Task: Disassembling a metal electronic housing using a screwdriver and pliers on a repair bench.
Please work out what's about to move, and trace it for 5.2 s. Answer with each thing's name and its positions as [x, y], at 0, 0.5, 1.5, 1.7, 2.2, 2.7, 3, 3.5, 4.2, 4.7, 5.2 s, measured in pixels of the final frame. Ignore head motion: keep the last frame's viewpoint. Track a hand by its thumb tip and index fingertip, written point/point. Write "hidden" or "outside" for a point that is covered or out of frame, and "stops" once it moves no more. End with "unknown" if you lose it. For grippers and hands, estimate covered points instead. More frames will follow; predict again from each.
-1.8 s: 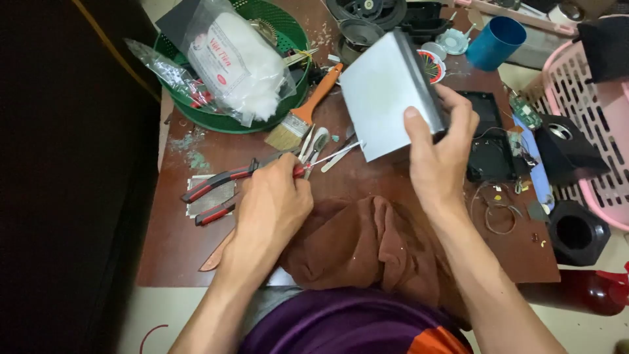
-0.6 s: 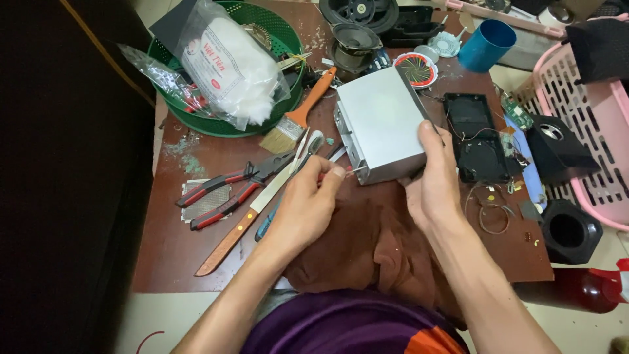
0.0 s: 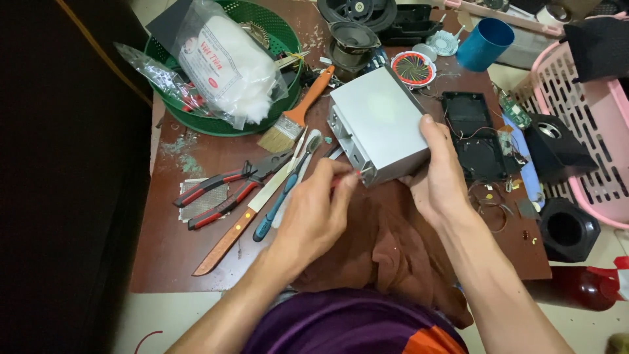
silver speaker housing: [379, 125] [376, 127] [377, 128] [376, 128] [375, 128] [374, 127] [374, 129] [389, 101] [374, 103] [396, 95] [373, 109]
red-handled screwdriver: [338, 181] [357, 185] [335, 185] [342, 184] [334, 188] [333, 185] [331, 184] [314, 188] [303, 186] [316, 189] [319, 191]
left hand: [351, 180]/[349, 171] [363, 195]/[361, 184] [342, 194]/[332, 173] [343, 187]/[335, 194] [342, 194]/[334, 188] [340, 182]/[334, 198] [342, 191]/[334, 177] [307, 180]/[314, 208] [301, 185]/[307, 186] [312, 199]/[318, 182] [322, 199]/[319, 187]
right hand: [427, 116]/[418, 124] [427, 119]/[419, 130] [418, 119]/[412, 127] [419, 122]/[415, 129] [417, 121]/[413, 126] [418, 121]/[412, 126] [413, 121]/[411, 126] [416, 115]/[436, 98] [390, 104]/[412, 87] [466, 86]/[430, 99] [417, 125]/[378, 122]

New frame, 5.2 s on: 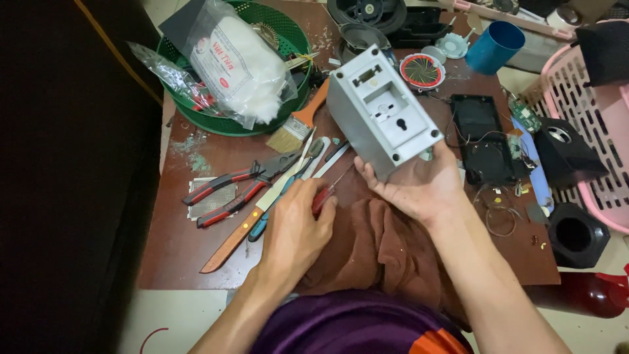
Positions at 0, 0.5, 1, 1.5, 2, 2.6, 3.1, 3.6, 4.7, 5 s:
silver speaker housing: [383, 111] [395, 104] [405, 111] [393, 111] [394, 114] [392, 116] [393, 120] [393, 121] [388, 122] [385, 123]
red-handled screwdriver: [327, 192] [317, 187] [316, 156] [299, 145] [302, 148] [307, 146] [323, 151] [331, 154] [328, 171] [328, 173]
left hand: [330, 200]/[328, 187] [321, 189]/[324, 182] [312, 155]/[314, 153] [284, 133]/[297, 138] [285, 136]/[295, 140] [291, 133]/[305, 139] [335, 142]/[323, 145] [337, 135]/[334, 159] [344, 170]/[344, 171] [340, 174]/[341, 169]
right hand: [428, 127]/[387, 124] [451, 117]/[412, 111] [459, 116]/[442, 122] [416, 127]/[431, 126] [428, 134]/[433, 119] [432, 142]/[431, 124] [432, 145]/[431, 128] [436, 144]/[434, 128] [435, 147]/[430, 131] [436, 146]/[426, 132]

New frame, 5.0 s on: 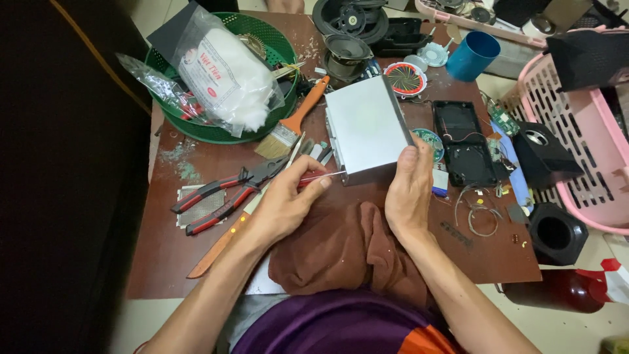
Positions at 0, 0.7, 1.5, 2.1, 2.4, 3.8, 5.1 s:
silver speaker housing: [369, 129] [368, 131] [367, 130] [366, 130] [366, 130] [350, 134] [374, 146]
red-handled screwdriver: [314, 178] [315, 181] [313, 179] [313, 179] [314, 183] [297, 145] [296, 166]
left hand: [326, 179]/[328, 174] [328, 181]/[331, 178] [324, 177]/[330, 179] [326, 178]/[328, 177] [330, 181]/[332, 176] [349, 181]/[327, 132] [293, 188]/[297, 165]
right hand: [416, 150]/[408, 137] [419, 150]/[408, 136] [418, 152]/[407, 138] [419, 152]/[407, 136] [419, 153]/[407, 137] [381, 146]/[380, 127] [426, 130]/[417, 144]

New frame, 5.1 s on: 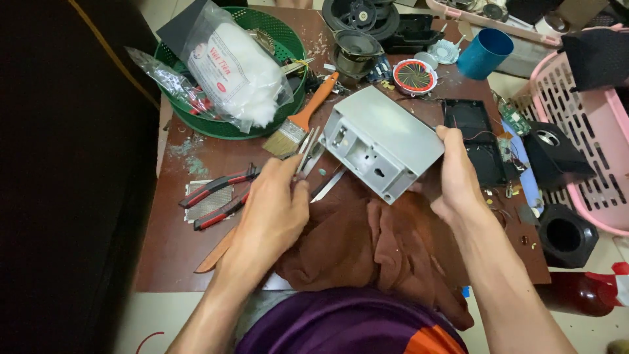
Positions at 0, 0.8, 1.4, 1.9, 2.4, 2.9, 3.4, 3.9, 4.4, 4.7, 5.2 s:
silver speaker housing: [382, 144] [376, 157] [372, 160] [367, 157] stops
red-handled screwdriver: [304, 162] [308, 170] [307, 172] [314, 163] [309, 167] [310, 167] [306, 170] stops
left hand: [301, 185]/[305, 162] [310, 180]/[312, 159] [302, 164]/[319, 175] [318, 167]/[316, 159] [317, 156]/[317, 163] [312, 159]/[313, 178] [314, 168]/[314, 179] [313, 168]/[312, 181] [311, 175]/[307, 180] [305, 177]/[308, 185] [311, 171]/[308, 182]
right hand: [436, 127]/[426, 142] [429, 135]/[417, 149] [429, 144]/[408, 140] [371, 123]/[382, 122] [371, 118]/[384, 128] [370, 119]/[380, 125] [371, 118]/[373, 122] [374, 118]/[374, 124] [375, 117]/[374, 123] stops

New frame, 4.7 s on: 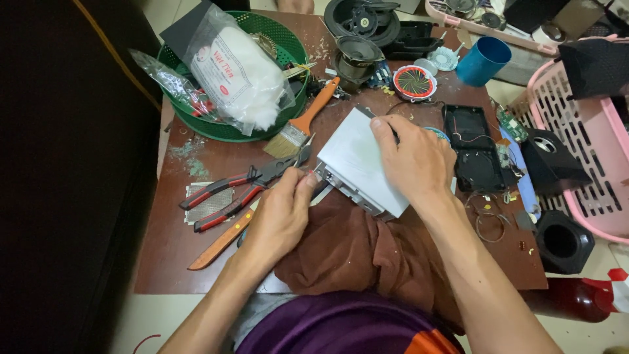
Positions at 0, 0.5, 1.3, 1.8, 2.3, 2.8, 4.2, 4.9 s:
silver speaker housing: [367, 162] [369, 161] [369, 161] [370, 162] [374, 161] [381, 143] [356, 149] [398, 141]
red-handled screwdriver: [307, 178] [308, 175] [318, 169] [317, 169] [298, 175] [275, 155] [304, 132] [312, 133]
left hand: [308, 180]/[310, 188] [314, 174]/[311, 185] [313, 157]/[323, 176] [313, 156]/[327, 177] [303, 186]/[300, 204] [302, 162]/[288, 181] [368, 133]/[337, 134] [362, 148]/[325, 149]
right hand: [380, 120]/[378, 127] [382, 120]/[378, 127] [379, 120]/[378, 124] [380, 119]/[379, 126] [365, 119]/[375, 137] [394, 112]/[401, 144] [379, 171]/[365, 172] [400, 167]/[433, 132]

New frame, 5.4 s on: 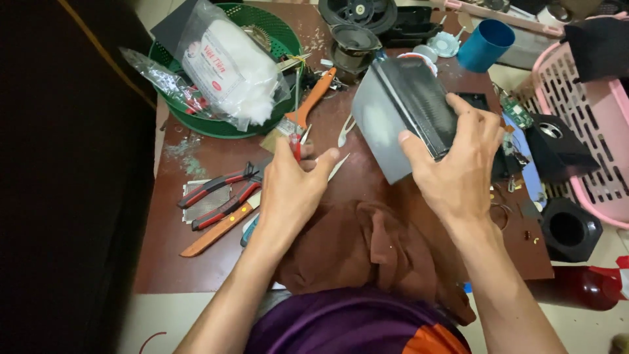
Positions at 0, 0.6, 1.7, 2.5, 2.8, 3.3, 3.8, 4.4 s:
silver speaker housing: [405, 118] [406, 119] [393, 117] [388, 119] [387, 119] [397, 119] [392, 122] [390, 123]
red-handled screwdriver: [297, 133] [311, 144] [330, 185] [339, 188] [347, 190] [358, 186] [346, 192] [352, 194]
left hand: [334, 152]/[308, 156] [314, 161]/[300, 159] [332, 192]/[332, 186] [345, 195]/[341, 192] [354, 198]/[341, 196] [356, 193]/[351, 194] [341, 179]/[355, 198] [357, 191]/[352, 198]
right hand: [407, 138]/[449, 99] [463, 118]/[426, 132] [448, 118]/[416, 127] [445, 114]/[414, 124] [445, 113]/[415, 120] [453, 115]/[420, 123] [449, 116]/[420, 123] [446, 119]/[420, 124]

